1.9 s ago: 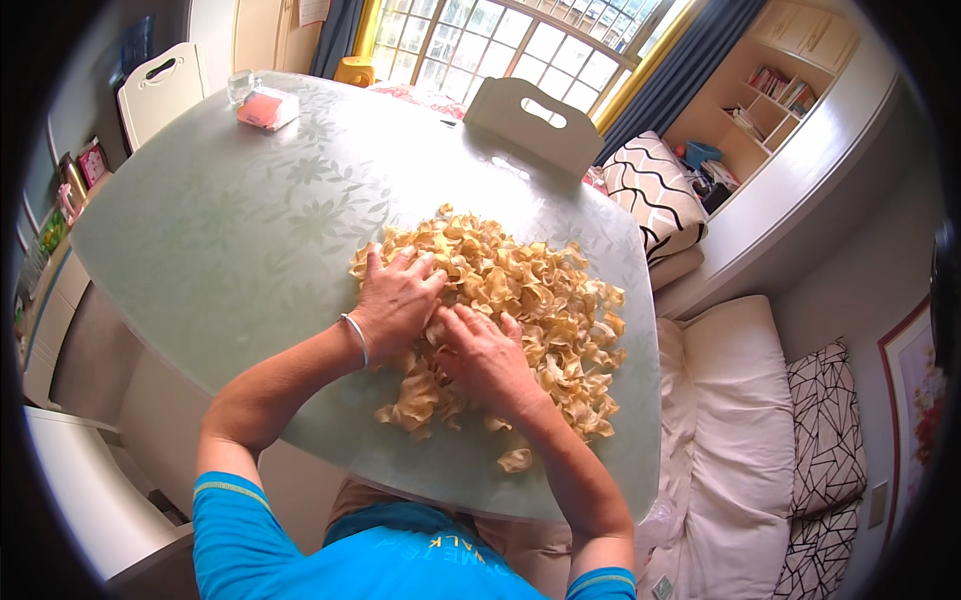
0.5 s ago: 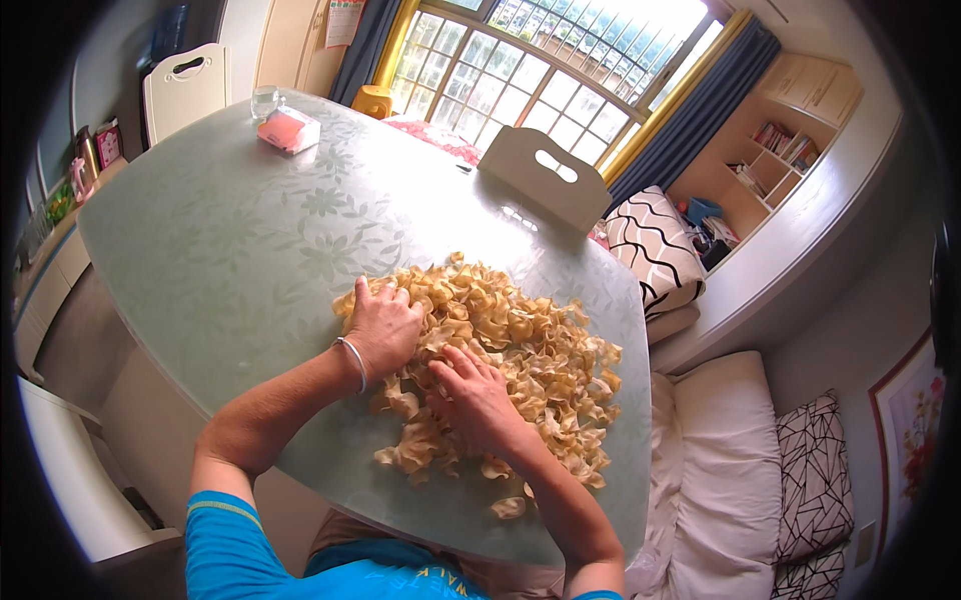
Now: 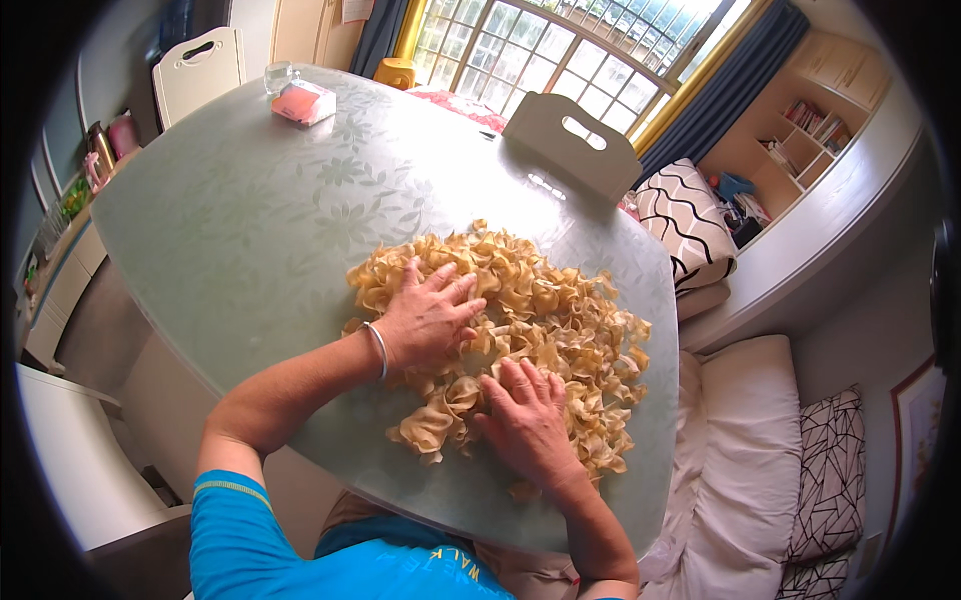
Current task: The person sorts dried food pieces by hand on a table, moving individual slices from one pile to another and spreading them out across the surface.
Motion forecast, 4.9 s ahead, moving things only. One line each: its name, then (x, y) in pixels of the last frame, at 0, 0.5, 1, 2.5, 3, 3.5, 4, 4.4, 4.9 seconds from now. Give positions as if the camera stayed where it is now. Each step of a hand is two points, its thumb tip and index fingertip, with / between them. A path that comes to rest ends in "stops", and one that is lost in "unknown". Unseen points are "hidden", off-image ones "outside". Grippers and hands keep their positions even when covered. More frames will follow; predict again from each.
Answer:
left hand: (471, 336)/(483, 301) (439, 301)/(439, 267) (423, 307)/(421, 265) (442, 311)/(438, 265) (442, 344)/(460, 295) (415, 383)/(450, 329) (431, 472)/(449, 418) (437, 449)/(457, 403) (451, 419)/(467, 350)
right hand: (479, 418)/(486, 380) (502, 407)/(516, 375) (443, 462)/(436, 412) (433, 463)/(426, 410) (461, 433)/(474, 423) (492, 409)/(496, 391) (524, 395)/(531, 388) (516, 396)/(532, 363) (470, 428)/(478, 388)

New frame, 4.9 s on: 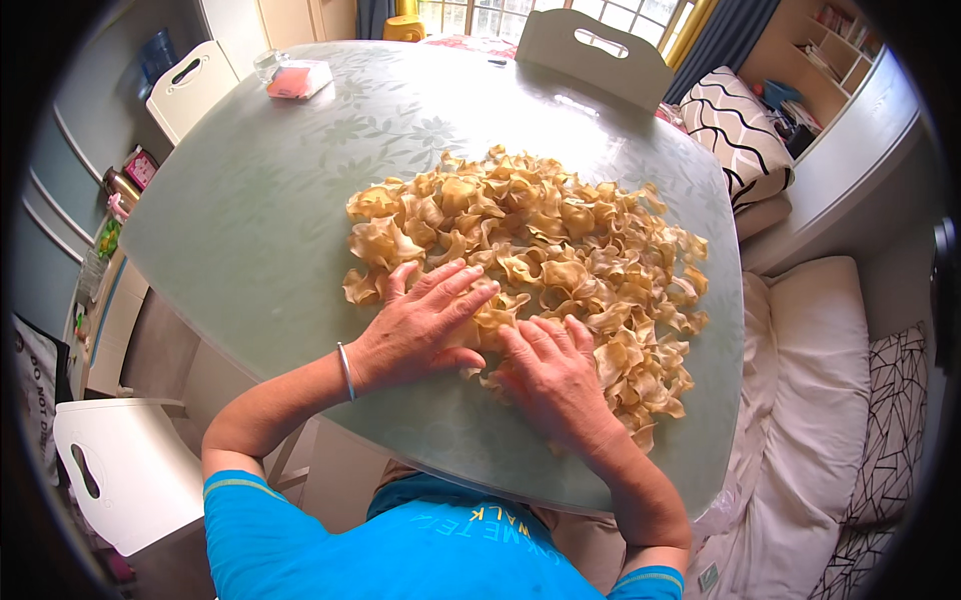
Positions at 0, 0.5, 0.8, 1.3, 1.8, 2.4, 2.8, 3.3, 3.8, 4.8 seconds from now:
left hand: (481, 366)/(491, 288) (487, 405)/(504, 355) (496, 414)/(516, 360) (544, 267)/(554, 234) (535, 221)/(525, 185) (563, 223)/(566, 194) (551, 208)/(540, 176) (472, 209)/(467, 171) (466, 215)/(465, 169) (463, 175)/(466, 162)
right hand: (505, 374)/(508, 329) (551, 342)/(565, 322) (597, 310)/(618, 280) (556, 335)/(568, 298) (569, 328)/(587, 298) (557, 336)/(574, 297) (562, 326)/(584, 292) (538, 350)/(556, 306) (498, 389)/(499, 333) (558, 357)/(564, 319)

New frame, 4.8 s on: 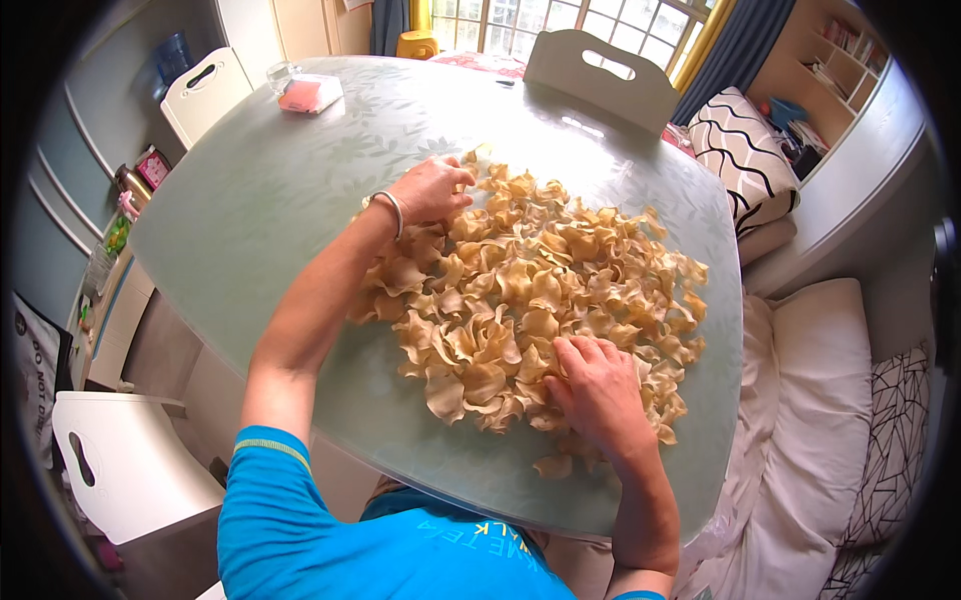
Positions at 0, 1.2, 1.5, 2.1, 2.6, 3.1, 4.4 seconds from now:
pile of dried yellowish slices: (533, 300) (525, 296) (524, 295) (523, 297) (517, 296) stops
left hand: (466, 197)/(470, 184) (447, 267)/(439, 225) (430, 253)/(404, 225) (439, 274)/(430, 237) (447, 305)/(444, 278) (488, 359)/(510, 313) (473, 338)/(470, 300)
right hand: (553, 381)/(560, 344) (525, 378)/(550, 335) (532, 380)/(556, 336) (502, 405)/(509, 355) (561, 363)/(580, 329) (562, 361)/(578, 321) (584, 365)/(600, 343)

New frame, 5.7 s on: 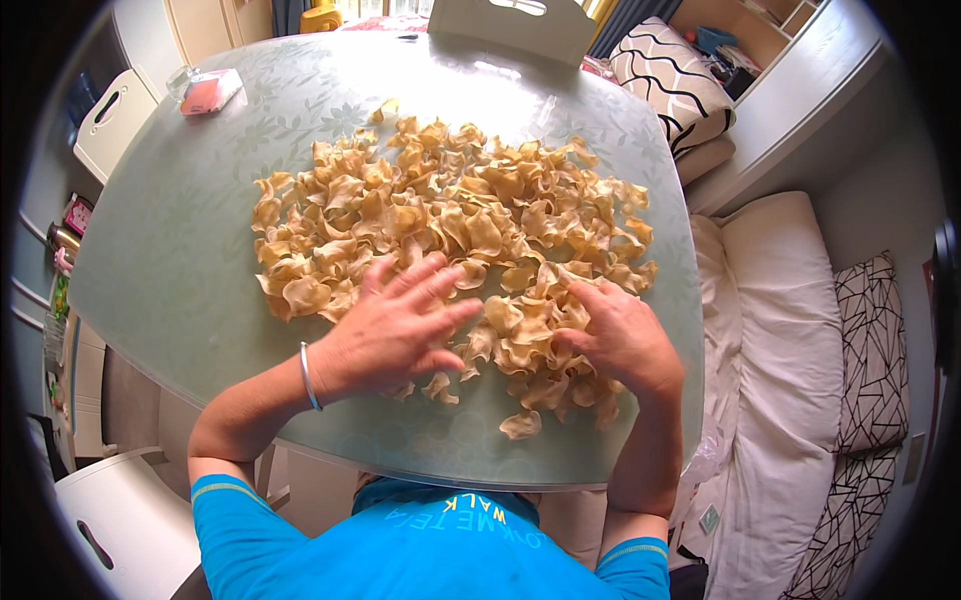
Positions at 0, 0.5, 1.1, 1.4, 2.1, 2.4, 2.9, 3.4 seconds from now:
left hand: (457, 369)/(470, 303) (474, 413)/(509, 367) (491, 410)/(522, 365) (491, 406)/(517, 361) (488, 403)/(515, 361) (489, 401)/(514, 360) (489, 391)/(508, 349) outside
right hand: (565, 330)/(578, 293) (512, 320)/(499, 280) (521, 210)/(543, 172) (482, 199)/(496, 168) (563, 255)/(576, 215) (549, 244)/(561, 209) (564, 347)/(580, 289) (566, 316)/(583, 277)

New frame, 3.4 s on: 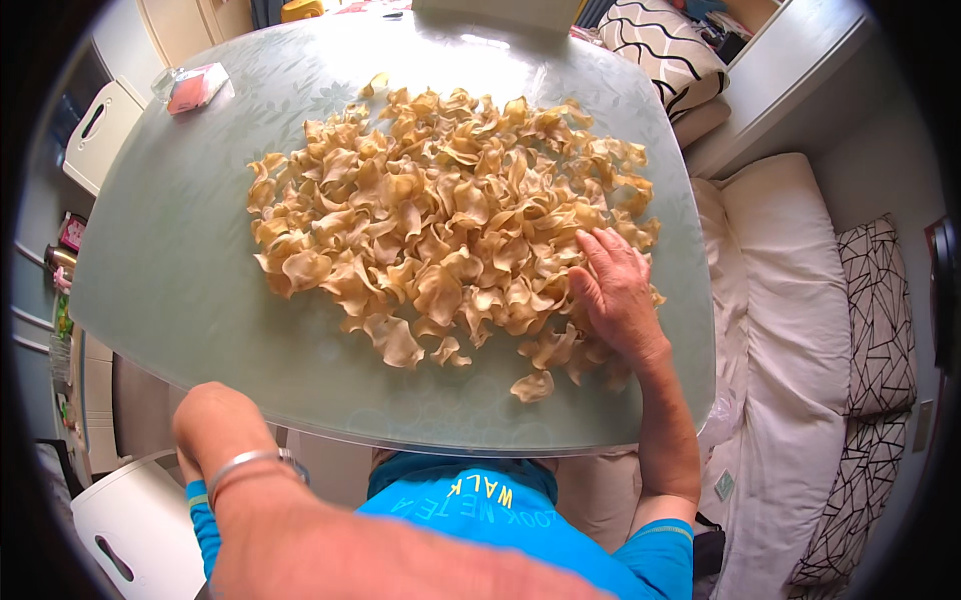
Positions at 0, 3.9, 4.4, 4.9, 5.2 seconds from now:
right hand: (569, 274)/(584, 235) (567, 251)/(585, 223) (616, 224)/(625, 202) (632, 187)/(632, 183) (645, 184)/(641, 194)

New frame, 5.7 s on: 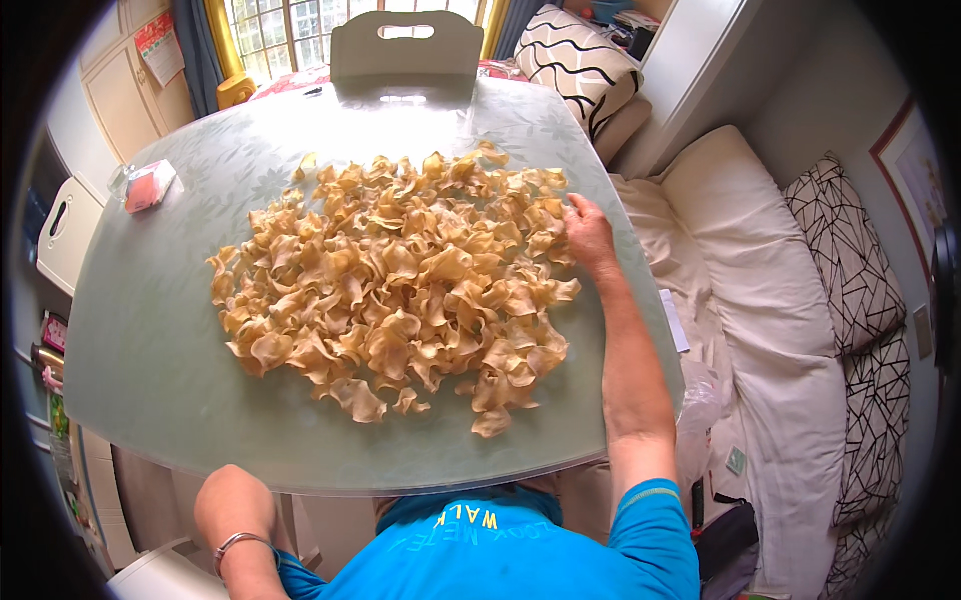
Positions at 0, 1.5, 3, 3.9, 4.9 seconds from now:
pile of dried yellowish slices: (401, 280) (386, 277) (379, 287) stops
left hand: outside (451, 413)/(478, 360) (408, 336)/(388, 279) (419, 267)/(414, 217) (390, 324)/(390, 276)
right hand: (565, 210)/(567, 197) (446, 289)/(446, 239) (475, 291)/(469, 242) (458, 300)/(449, 252) (435, 342)/(406, 296)

